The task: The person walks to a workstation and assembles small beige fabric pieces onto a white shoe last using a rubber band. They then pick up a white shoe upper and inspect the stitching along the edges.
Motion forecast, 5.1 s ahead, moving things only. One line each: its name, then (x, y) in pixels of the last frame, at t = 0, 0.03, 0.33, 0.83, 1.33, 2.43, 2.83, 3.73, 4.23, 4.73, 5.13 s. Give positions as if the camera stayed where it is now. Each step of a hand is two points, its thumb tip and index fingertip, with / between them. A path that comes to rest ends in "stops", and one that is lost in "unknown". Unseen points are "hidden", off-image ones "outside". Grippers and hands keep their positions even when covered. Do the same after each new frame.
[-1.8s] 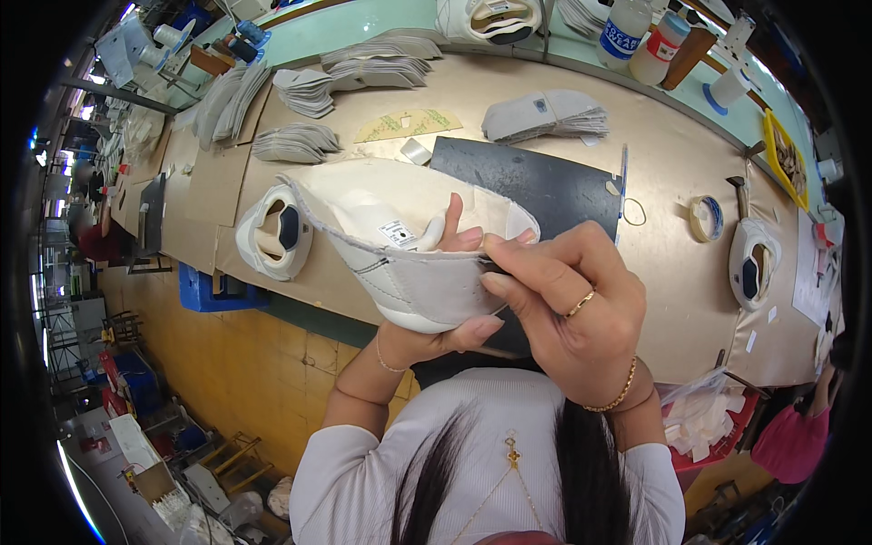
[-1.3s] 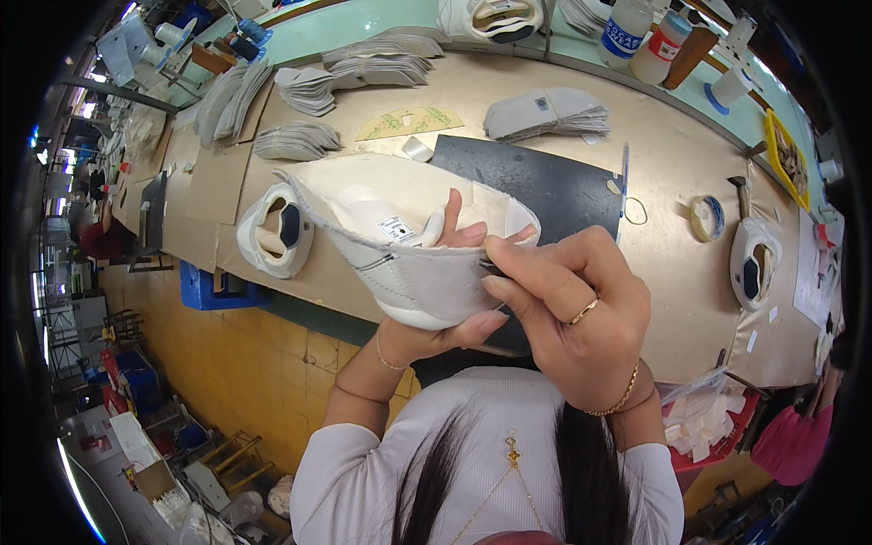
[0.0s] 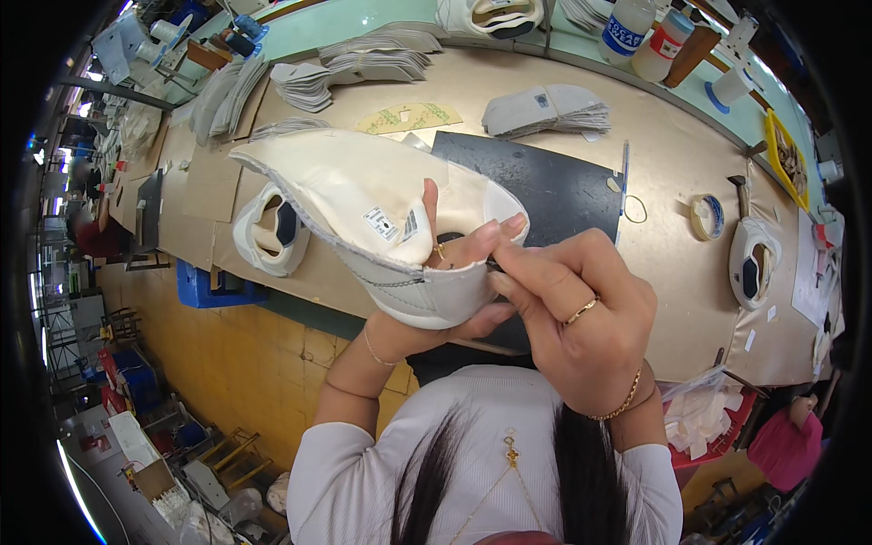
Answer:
black and green thread snips: (525, 283) (525, 283) (518, 264) (507, 268) (512, 275) (495, 264) (501, 265) (490, 254) (499, 263) (504, 259) (491, 252)
left hand: (517, 317)/(503, 218) (517, 317)/(503, 219) (512, 315)/(438, 177) (508, 327)/(413, 175) (517, 318)/(471, 194) (504, 333)/(423, 174) (505, 319)/(467, 189) (503, 316)/(453, 195) (507, 301)/(467, 197) (503, 299)/(485, 209) (496, 299)/(455, 197)
right hand: (504, 293)/(505, 243) (504, 293)/(504, 245) (493, 269)/(491, 225) (484, 273)/(482, 230) (496, 279)/(486, 237) (482, 272)/(467, 229) (496, 269)/(481, 233) (481, 260)/(466, 221) (491, 267)/(479, 228) (489, 258)/(481, 229) (473, 256)/(460, 215)

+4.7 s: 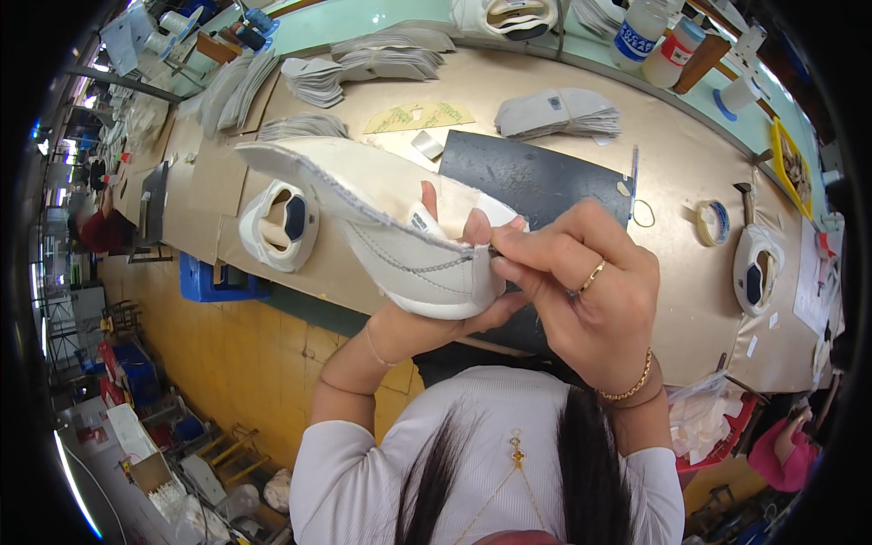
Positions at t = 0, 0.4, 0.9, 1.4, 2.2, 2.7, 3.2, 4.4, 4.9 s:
white shoe upper: (395, 225) (401, 234) (396, 234) (381, 228) (391, 211) (474, 114) (386, 293) (542, 334) (505, 351)
black and green thread snips: (523, 267) (509, 261) (509, 260) (518, 261) (546, 234) (560, 303) (595, 270) (549, 257) (582, 268)
left hand: (516, 306)/(502, 217) (509, 306)/(471, 204) (508, 297)/(501, 221) (489, 280)/(506, 230) (471, 279)/(424, 162) (445, 297)/(466, 217) (461, 233)/(460, 212) (509, 247)/(505, 240) (508, 233)/(515, 246)
right hand: (508, 265)/(503, 237) (492, 264)/(483, 223) (495, 266)/(487, 225) (515, 263)/(505, 223) (487, 257)/(502, 201) (512, 287)/(506, 260) (570, 253)/(565, 230) (535, 238)/(537, 231) (552, 273)/(553, 267)

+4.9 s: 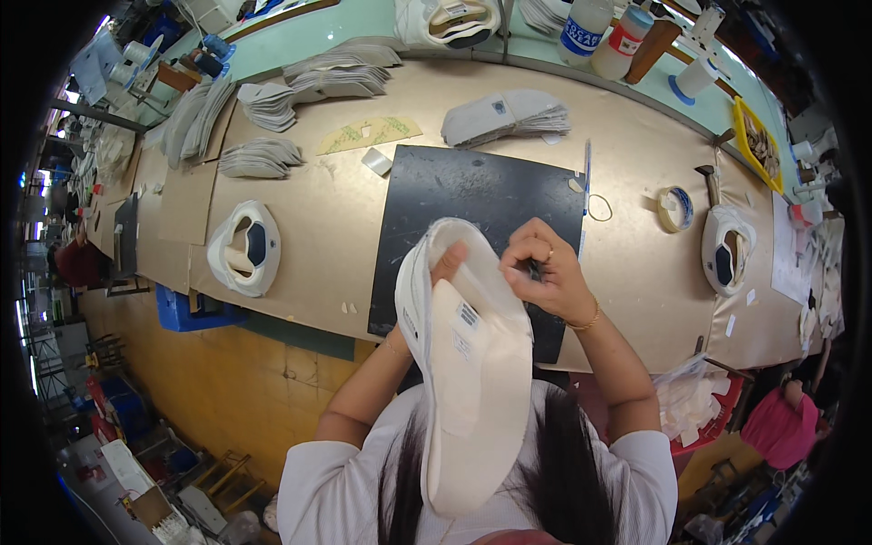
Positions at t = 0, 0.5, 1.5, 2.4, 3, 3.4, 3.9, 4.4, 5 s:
white shoe upper: (466, 357) (464, 340) (415, 316) (307, 291) (392, 318) (434, 340) (437, 349) (472, 342) (476, 350)
black and green thread snips: (533, 270) (520, 279) (542, 271) hidden hidden (605, 299) stops
left hand: (458, 241)/(468, 253) (421, 245)/(425, 235) (376, 201)/(383, 214) (288, 197)/(291, 204) (403, 235)/(402, 242) (459, 229)/(457, 238) (467, 241)/(463, 236) (466, 244)/(471, 243) (465, 241)/(476, 249)
right hand: (505, 277)/(505, 271) (503, 268)/(504, 263) (529, 260)/(526, 256) (576, 245)/(562, 254) (651, 266)/(655, 271) (566, 265)/(578, 237) (508, 252)/(522, 245) (488, 255)/(502, 252) (476, 274)/(499, 254)

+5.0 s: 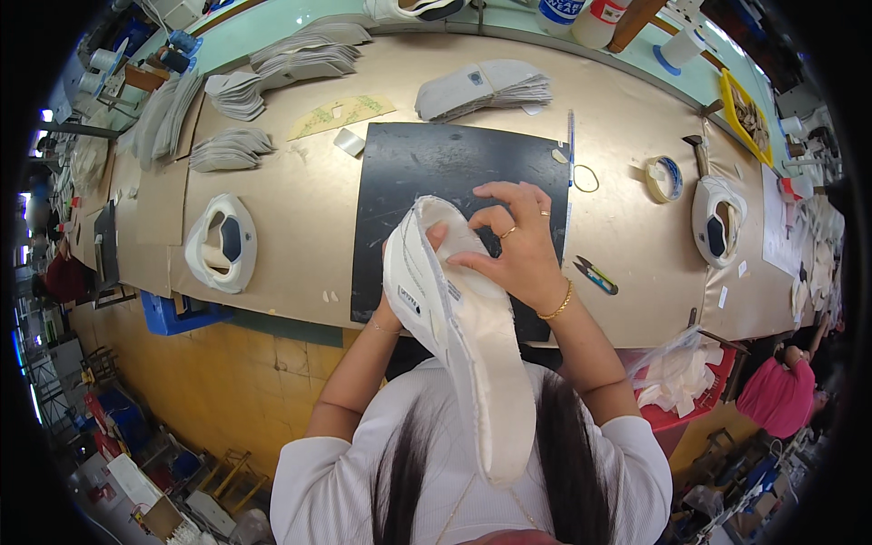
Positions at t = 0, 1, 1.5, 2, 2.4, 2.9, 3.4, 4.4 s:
right hand: (459, 254)/(481, 231) (506, 236)/(523, 235) (465, 251)/(487, 238) (500, 247)/(512, 237) (498, 274)/(512, 256) (502, 258)/(526, 245) (518, 244)/(535, 247) (482, 295)/(496, 271)

